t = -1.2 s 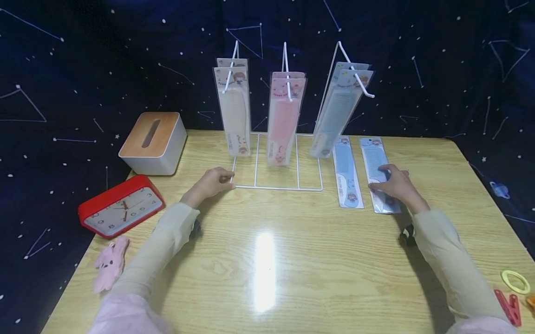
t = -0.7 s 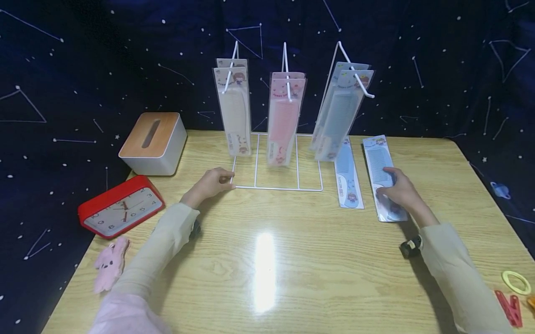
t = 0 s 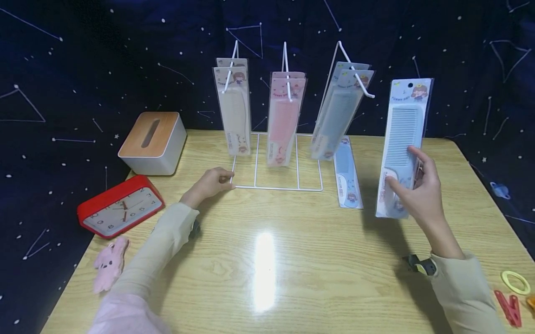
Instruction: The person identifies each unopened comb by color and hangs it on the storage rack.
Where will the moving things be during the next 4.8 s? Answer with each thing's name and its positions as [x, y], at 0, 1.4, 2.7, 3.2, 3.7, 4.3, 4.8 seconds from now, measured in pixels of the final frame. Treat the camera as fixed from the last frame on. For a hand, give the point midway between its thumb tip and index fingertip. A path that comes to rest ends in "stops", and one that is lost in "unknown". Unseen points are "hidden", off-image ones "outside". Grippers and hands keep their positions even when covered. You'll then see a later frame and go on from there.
blue comb in packaging: [404, 148] [361, 148] [339, 120] stops
blue comb in packaging: [347, 173] [347, 173] [347, 173] [347, 173] [348, 174] [359, 171] [385, 150]
right hand: [403, 162] [365, 163] [352, 157] [345, 173] [349, 176] [365, 173] [390, 161]

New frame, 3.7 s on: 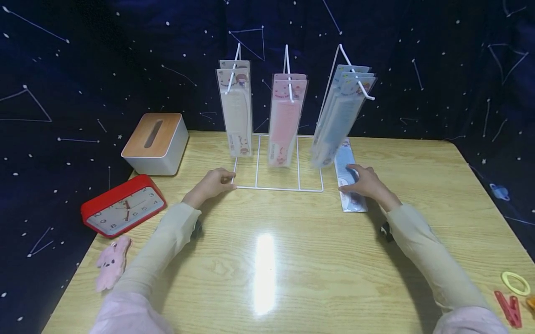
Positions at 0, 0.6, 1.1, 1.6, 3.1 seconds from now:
blue comb in packaging: [349, 174] [360, 172] [385, 151] [384, 149] [353, 143]
right hand: [349, 177] [365, 174] [390, 161] [387, 177] [357, 161]

